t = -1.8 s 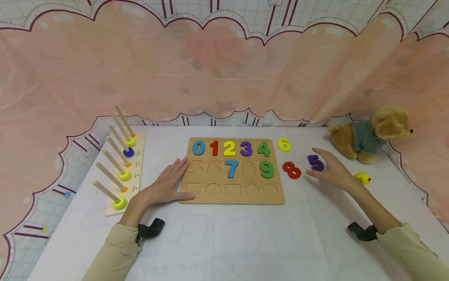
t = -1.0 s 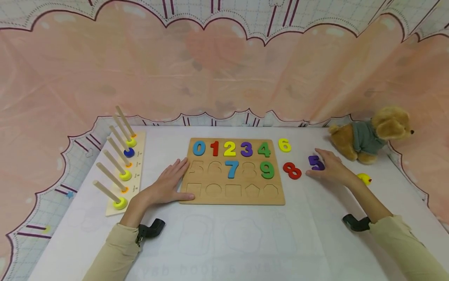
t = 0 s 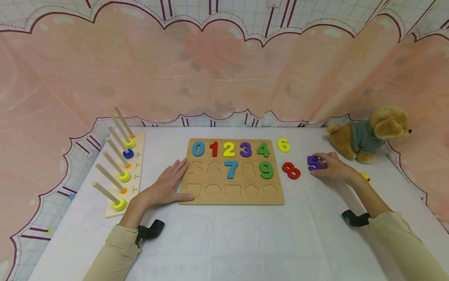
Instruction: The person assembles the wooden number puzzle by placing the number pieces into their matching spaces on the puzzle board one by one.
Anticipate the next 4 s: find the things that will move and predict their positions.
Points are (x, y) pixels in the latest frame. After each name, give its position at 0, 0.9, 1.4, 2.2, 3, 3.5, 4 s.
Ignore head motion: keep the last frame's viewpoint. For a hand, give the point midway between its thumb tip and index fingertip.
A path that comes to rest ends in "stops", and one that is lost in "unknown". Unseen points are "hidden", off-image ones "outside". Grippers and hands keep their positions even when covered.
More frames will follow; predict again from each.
purple number 5 piece: (314, 163) (261, 164) (227, 174) (196, 166) stops
right hand: (306, 164) (254, 167) (219, 176) (189, 169) stops

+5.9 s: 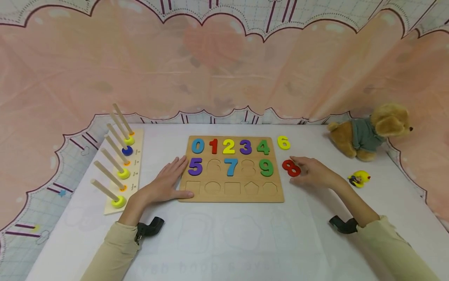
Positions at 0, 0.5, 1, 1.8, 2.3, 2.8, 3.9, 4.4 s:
red number 8 piece: (291, 168) (291, 168) (291, 168) (291, 168) (292, 167) (287, 160) (248, 166) (248, 167)
right hand: (284, 169) (283, 169) (285, 168) (284, 169) (286, 169) (281, 162) (241, 168) (243, 165)

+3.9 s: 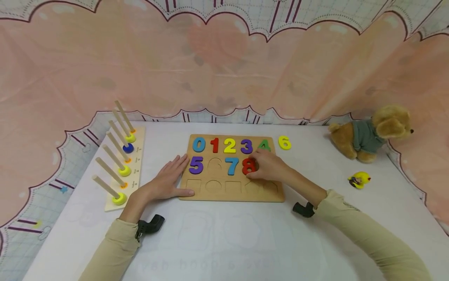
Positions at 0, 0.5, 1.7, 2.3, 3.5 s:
yellow number 6 piece: (285, 143) (285, 143) (285, 143) (284, 142) (224, 159)
right hand: (242, 167) (244, 165) (278, 140) (276, 143) (220, 159)

